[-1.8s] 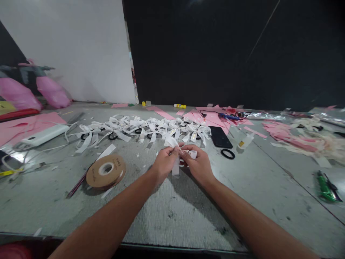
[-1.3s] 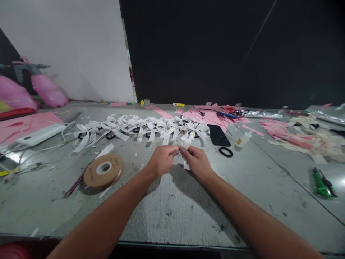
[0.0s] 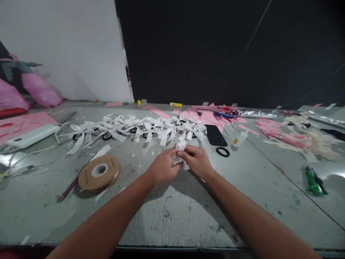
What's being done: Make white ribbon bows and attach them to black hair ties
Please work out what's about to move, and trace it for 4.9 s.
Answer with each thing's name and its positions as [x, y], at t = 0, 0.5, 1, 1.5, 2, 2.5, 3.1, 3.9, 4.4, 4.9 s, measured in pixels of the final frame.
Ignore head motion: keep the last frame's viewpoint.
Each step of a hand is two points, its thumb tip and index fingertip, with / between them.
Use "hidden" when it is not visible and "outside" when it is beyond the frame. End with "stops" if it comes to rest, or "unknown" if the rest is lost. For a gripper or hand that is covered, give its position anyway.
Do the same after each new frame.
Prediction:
white ribbon bow: [181, 153] [181, 153] [176, 151] [173, 149] [181, 151] [180, 152] [178, 150] [171, 146] [196, 162] [196, 164]
left hand: [180, 163]/[184, 155] [178, 156]/[178, 161] [173, 153]/[176, 159] [174, 154]/[175, 157] [179, 156]/[178, 165] [180, 159]/[181, 162] [180, 155]/[181, 156] [175, 144]/[173, 149] [203, 161]/[198, 169] [200, 161]/[203, 172]
right hand: [177, 153]/[174, 153] [181, 146]/[178, 151] [177, 149]/[175, 151] [175, 151]/[173, 154] [180, 148]/[182, 156] [181, 147]/[183, 156] [181, 149]/[182, 138] [218, 128]/[219, 128] [200, 159]/[199, 159] [200, 159]/[199, 168]

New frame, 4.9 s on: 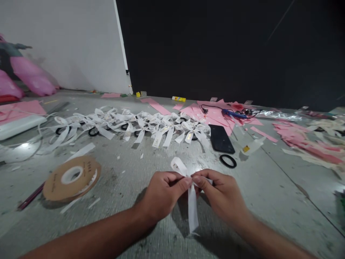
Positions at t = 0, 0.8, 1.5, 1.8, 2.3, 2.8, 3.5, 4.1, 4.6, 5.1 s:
white ribbon bow: [189, 180] [185, 176] [185, 179] [188, 181] [191, 183] [196, 177] [198, 178] [196, 183] [189, 174] [143, 180]
left hand: [194, 178]/[197, 191] [183, 168]/[184, 188] [184, 168]/[183, 186] [191, 171]/[193, 174] [194, 177]/[192, 157] unknown
right hand: [195, 175]/[193, 185] [193, 179]/[191, 175] [191, 183]/[188, 185] [189, 183]/[189, 184] [193, 177]/[189, 179] [190, 183]/[192, 186] [194, 182]/[194, 183] [192, 185]/[191, 187] [202, 169]/[200, 169] [239, 143]/[258, 142]

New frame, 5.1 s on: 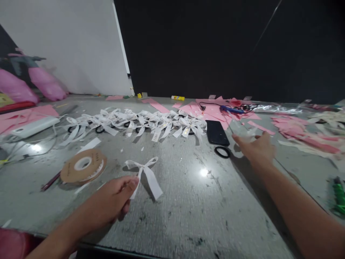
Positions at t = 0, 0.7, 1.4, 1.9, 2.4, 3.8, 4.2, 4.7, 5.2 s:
black hair tie: [222, 152] [222, 152] [184, 175] [178, 167] [186, 167] stops
small glue bottle with yellow label: [245, 136] [246, 126] [227, 134] [205, 146] [204, 146] [200, 148] [200, 148] [202, 149] [205, 149]
left hand: [138, 179]/[135, 190] [182, 182]/[180, 174] [176, 179]/[182, 179] [182, 187]/[188, 174] [184, 188]/[191, 182] [186, 197]/[196, 185] stops
right hand: [232, 135]/[250, 134] [236, 129]/[242, 126] [224, 133]/[230, 132] [211, 145]/[205, 142] [208, 144]/[203, 146] [201, 144]/[204, 152] [201, 145]/[205, 151] [204, 142]/[208, 152] [215, 138]/[207, 145]

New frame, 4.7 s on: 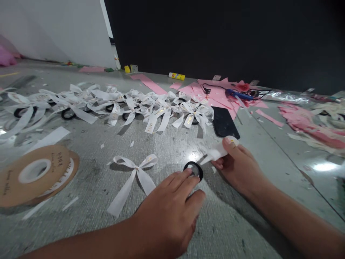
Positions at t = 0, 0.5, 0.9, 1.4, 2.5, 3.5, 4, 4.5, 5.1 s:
small glue bottle with yellow label: [219, 150] [225, 151] [229, 151] [224, 148] [218, 148] [219, 149] [222, 149] [220, 145] [218, 147]
right hand: [220, 138]/[223, 151] [243, 136]/[221, 141] [228, 141]/[220, 136] [232, 139]/[221, 140] [220, 143]/[214, 143] [217, 142]/[214, 146] [220, 140]/[215, 141] [220, 143]/[218, 140] [218, 143]/[215, 143]

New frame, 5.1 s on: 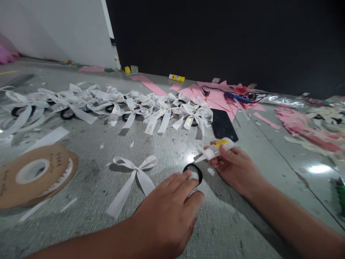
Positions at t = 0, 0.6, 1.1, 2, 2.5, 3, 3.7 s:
small glue bottle with yellow label: [217, 149] [219, 150] [219, 152] [219, 152] [220, 153] [220, 153] [232, 148]
right hand: [218, 145]/[214, 145] [216, 148]/[218, 149] [217, 148]/[219, 151] [216, 150]/[217, 150] [218, 149]/[220, 153] [216, 150]/[219, 152] [227, 144]/[230, 146]

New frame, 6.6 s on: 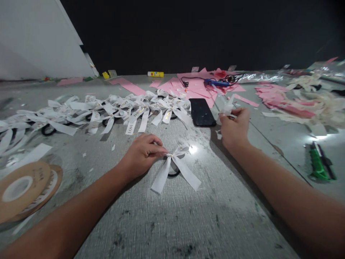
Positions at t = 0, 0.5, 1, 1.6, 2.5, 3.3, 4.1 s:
white ribbon bow: [172, 158] [172, 159] [169, 160] [168, 160] [171, 163] [171, 162] [174, 164]
left hand: [165, 152]/[169, 154] [162, 160]/[171, 148] [149, 142]/[155, 139] [161, 168]/[168, 168] [165, 169]/[170, 166] [167, 167]/[158, 172] [164, 167]/[161, 172]
right hand: [221, 116]/[232, 112] [222, 121]/[237, 115] [230, 117]/[251, 111] [175, 157]/[171, 159] [178, 168]/[178, 172] [179, 166]/[195, 178] [180, 168]/[185, 176]

